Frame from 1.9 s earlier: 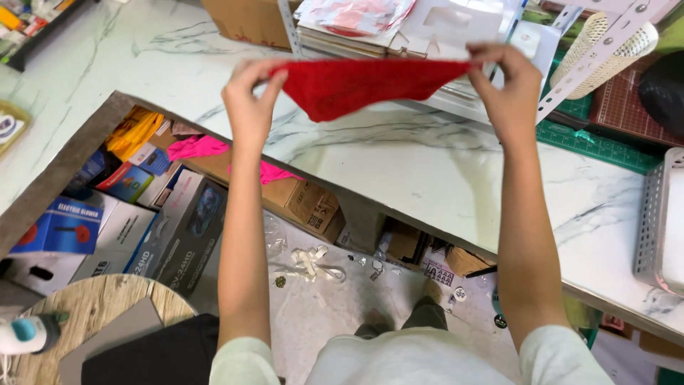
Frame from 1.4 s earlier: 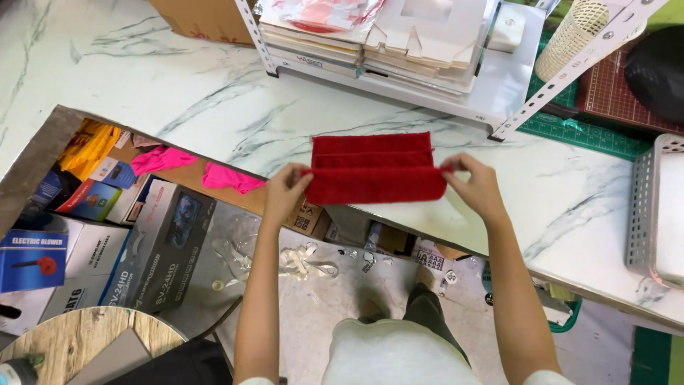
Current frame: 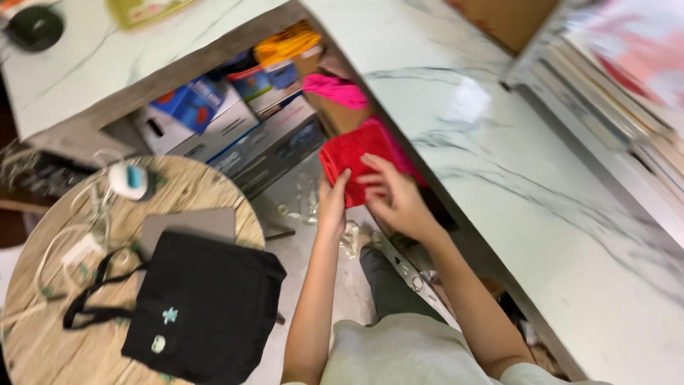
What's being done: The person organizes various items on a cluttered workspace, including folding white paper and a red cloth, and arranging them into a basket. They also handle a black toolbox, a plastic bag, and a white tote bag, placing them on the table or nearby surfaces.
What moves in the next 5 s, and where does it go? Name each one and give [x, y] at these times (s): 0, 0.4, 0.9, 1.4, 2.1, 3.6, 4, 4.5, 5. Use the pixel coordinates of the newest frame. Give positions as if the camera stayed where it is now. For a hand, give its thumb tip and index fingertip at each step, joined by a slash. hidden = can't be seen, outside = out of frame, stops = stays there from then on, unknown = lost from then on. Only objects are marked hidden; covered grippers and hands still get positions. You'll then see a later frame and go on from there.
red cloth: [356, 163] [283, 175] [199, 163] [144, 152] [114, 101] stops
white and teal mini iron: [129, 180] [129, 180] [129, 180] [129, 180] [129, 180] [78, 230] stops
left hand: [346, 171]/[336, 158] [259, 186]/[257, 176] [177, 186]/[179, 177] [125, 170]/[128, 167] [130, 149]/[128, 149] [178, 276]/[182, 270] [178, 274]/[183, 268] stops
right hand: [368, 204]/[369, 156] [308, 163]/[307, 148] [215, 165]/[208, 133] [154, 148]/[156, 131] [134, 136]/[107, 127] [169, 210]/[153, 211] [172, 211]/[157, 211] [161, 224]/[163, 215] [163, 220]/[160, 213]

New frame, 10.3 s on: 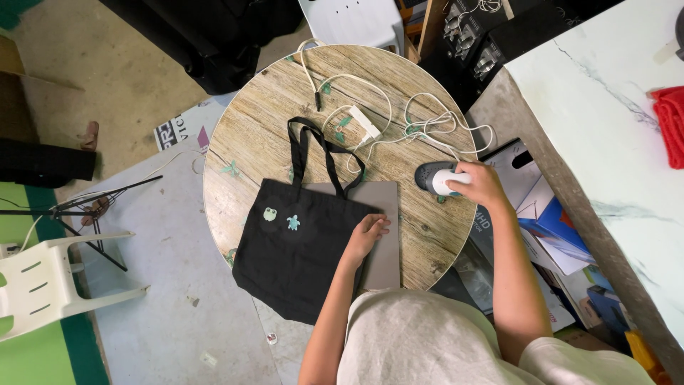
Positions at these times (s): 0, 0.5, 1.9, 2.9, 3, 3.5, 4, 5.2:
white and teal mini iron: [449, 182] [451, 181] [449, 182] [449, 181] [448, 181] [450, 178] [432, 171] [429, 179]
left hand: [380, 219]/[386, 216] [380, 220]/[386, 217] [381, 221]/[387, 218] [381, 221]/[386, 218] [381, 221]/[386, 217] [381, 221]/[387, 219] [381, 222]/[386, 219] [368, 259]/[357, 242]
right hand: [448, 184]/[457, 180] [450, 184]/[458, 179] [448, 184]/[456, 179] [448, 183]/[456, 178] [448, 184]/[456, 179] [447, 181]/[456, 176] [419, 172]/[431, 165] [376, 226]/[381, 220]

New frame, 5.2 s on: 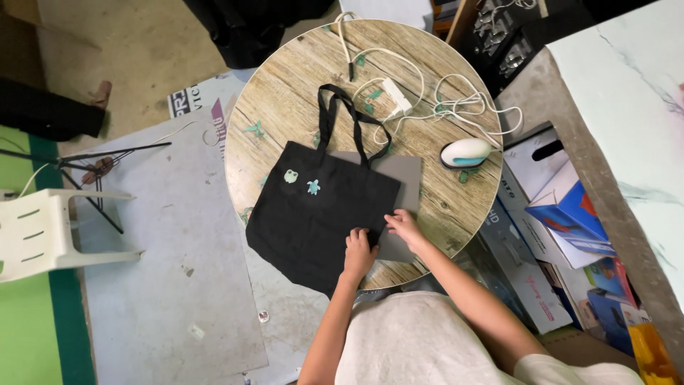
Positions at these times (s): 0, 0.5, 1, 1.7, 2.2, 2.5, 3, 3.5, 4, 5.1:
black tote bag: [318, 217] [323, 231] [324, 234] [324, 234] hidden hidden hidden hidden hidden hidden
left hand: [376, 246]/[367, 228] [383, 268]/[377, 240] [384, 254]/[382, 238] [574, 348]/[587, 337] outside outside outside outside outside outside
right hand: [386, 215]/[390, 210] [392, 205]/[394, 210] [389, 241]/[389, 230] [556, 349]/[575, 336] outside outside outside outside outside outside

